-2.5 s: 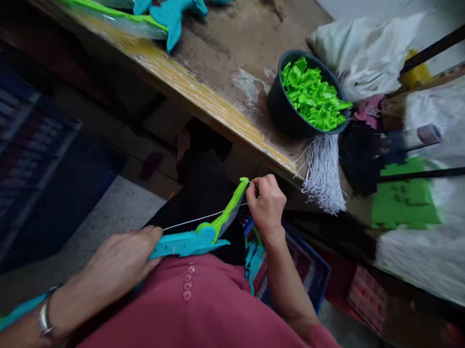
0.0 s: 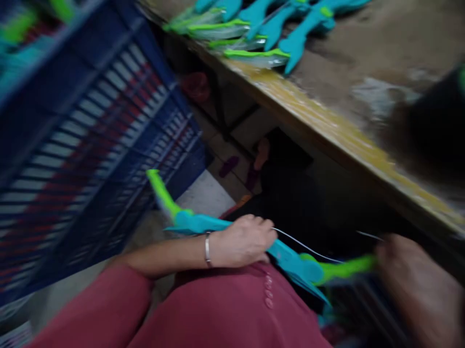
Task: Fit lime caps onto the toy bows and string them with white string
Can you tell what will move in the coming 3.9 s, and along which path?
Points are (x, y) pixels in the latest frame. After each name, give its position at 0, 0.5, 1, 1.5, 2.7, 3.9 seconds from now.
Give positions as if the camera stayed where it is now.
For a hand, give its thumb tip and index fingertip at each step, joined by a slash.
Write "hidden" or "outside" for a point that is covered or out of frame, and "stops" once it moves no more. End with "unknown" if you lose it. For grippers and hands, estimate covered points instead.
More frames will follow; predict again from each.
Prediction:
teal and lime toy bow: (248, 242) (262, 237) (276, 251) (210, 214) (177, 201) (261, 254)
white string: (305, 246) (303, 248) (298, 250) (286, 256) (273, 245) (205, 162)
left hand: (267, 257)/(265, 243) (193, 166)/(187, 164) (175, 154)/(189, 159) (157, 182)/(183, 197) (161, 185)/(183, 200) (206, 171)/(211, 165)

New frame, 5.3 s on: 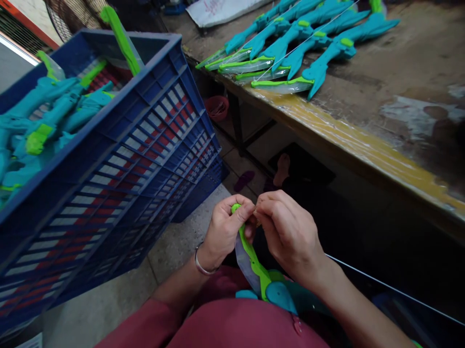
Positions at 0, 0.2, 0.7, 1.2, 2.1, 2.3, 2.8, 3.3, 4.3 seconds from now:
teal and lime toy bow: (298, 298) (298, 298) (299, 297) (299, 299) (323, 312) (321, 317) (327, 324) (311, 311) (284, 251)
white string: (371, 277) (371, 279) (365, 274) (363, 273) (391, 293) (397, 301) (410, 319) (390, 301) (377, 247)
left hand: (253, 202)/(251, 215) (256, 204)/(253, 215) (253, 200)/(249, 216) (251, 198)/(250, 214) (268, 203)/(259, 219) (271, 203)/(261, 216) (281, 204)/(268, 217) (277, 203)/(267, 215) (266, 186)/(258, 172)
right hand: (261, 212)/(257, 223) (259, 208)/(259, 215) (259, 212)/(253, 213) (248, 218)/(252, 211) (284, 227)/(283, 237) (290, 226)/(288, 239) (304, 227)/(300, 239) (283, 227)/(277, 229) (297, 248)/(287, 236)

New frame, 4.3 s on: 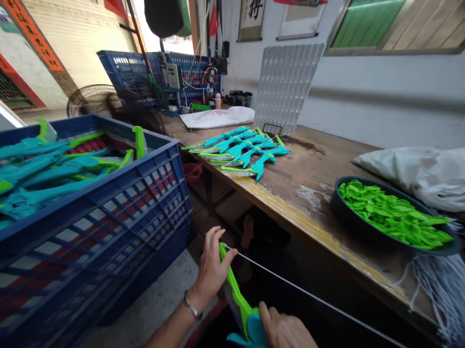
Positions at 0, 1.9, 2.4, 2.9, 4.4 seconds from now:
teal and lime toy bow: (253, 324) (231, 137) stops
teal and lime toy bow: hidden hidden outside outside (261, 269)
left hand: (233, 248)/(226, 234) (220, 161)/(225, 147) (42, 162)/(24, 157) outside/(3, 155) (260, 282)/(257, 288)

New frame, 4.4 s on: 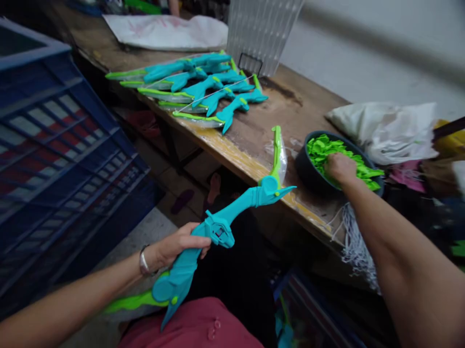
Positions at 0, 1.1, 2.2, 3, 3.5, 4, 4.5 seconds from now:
teal and lime toy bow: (215, 229) (228, 235) (226, 248) (212, 225) (201, 219) (207, 245) (195, 307)
lime plastic cap: hidden (253, 240) (240, 251) (212, 225) (191, 220) (200, 234) hidden
lime plastic cap: hidden hidden hidden hidden (344, 181) (351, 179) (213, 330)
left hand: (212, 242)/(210, 245) (238, 246)/(232, 235) (240, 255)/(232, 248) (213, 218)/(217, 221) (194, 208)/(219, 229) (201, 260)/(219, 259) (186, 321)/(210, 340)

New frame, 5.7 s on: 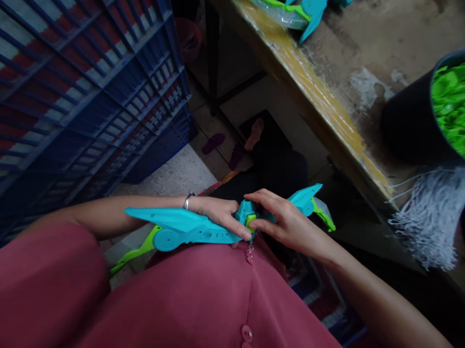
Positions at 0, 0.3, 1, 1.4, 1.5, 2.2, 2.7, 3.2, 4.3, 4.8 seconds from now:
teal and lime toy bow: (244, 219) (247, 223) (251, 196) (253, 182) (258, 189) (264, 210) (251, 196) (291, 68) (187, 215) (186, 191)
lime plastic cap: hidden hidden hidden (253, 182) (259, 190) (264, 212) (250, 196) (299, 52) (189, 222) (187, 197)
white string: hidden hidden (426, 182) (407, 188) (407, 190) (355, 191) (300, 203) (314, 212) (291, 175) (326, 214)
left hand: (253, 240)/(238, 243) (254, 244)/(239, 233) unknown
right hand: (248, 221)/(242, 200) (246, 229)/(247, 213) (406, 192)/(400, 193) (391, 200)/(396, 203) (390, 201)/(392, 205) (286, 205)/(274, 200) (344, 185)/(337, 186) (353, 199)/(354, 186) (293, 148)/(275, 147) (320, 159)/(310, 154)

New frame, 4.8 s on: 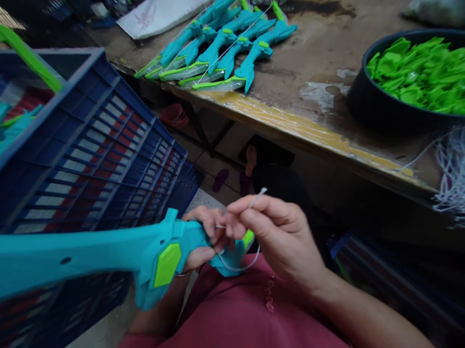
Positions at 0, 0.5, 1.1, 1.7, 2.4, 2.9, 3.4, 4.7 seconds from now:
teal and lime toy bow: (166, 259) (153, 209) (193, 208) (172, 218) (246, 236) (284, 245) (281, 263) (180, 222)
lime plastic cap: (167, 264) (151, 218) (192, 214) (178, 228) (244, 241) (284, 254) hidden hidden
white string: (251, 261) (327, 221) (298, 226) (290, 227) (312, 234) hidden hidden hidden
left hand: (218, 252)/(212, 233) (195, 202)/(185, 202) (227, 205)/(221, 199) (205, 214)/(191, 222) (251, 247)/(236, 171) (178, 201)/(190, 196) (166, 208)/(202, 215) (163, 222)/(197, 225)
right hand: (241, 209)/(228, 210) (407, 206)/(404, 184) (319, 200)/(312, 203) (309, 203)/(301, 199) (355, 216)/(351, 220) unknown

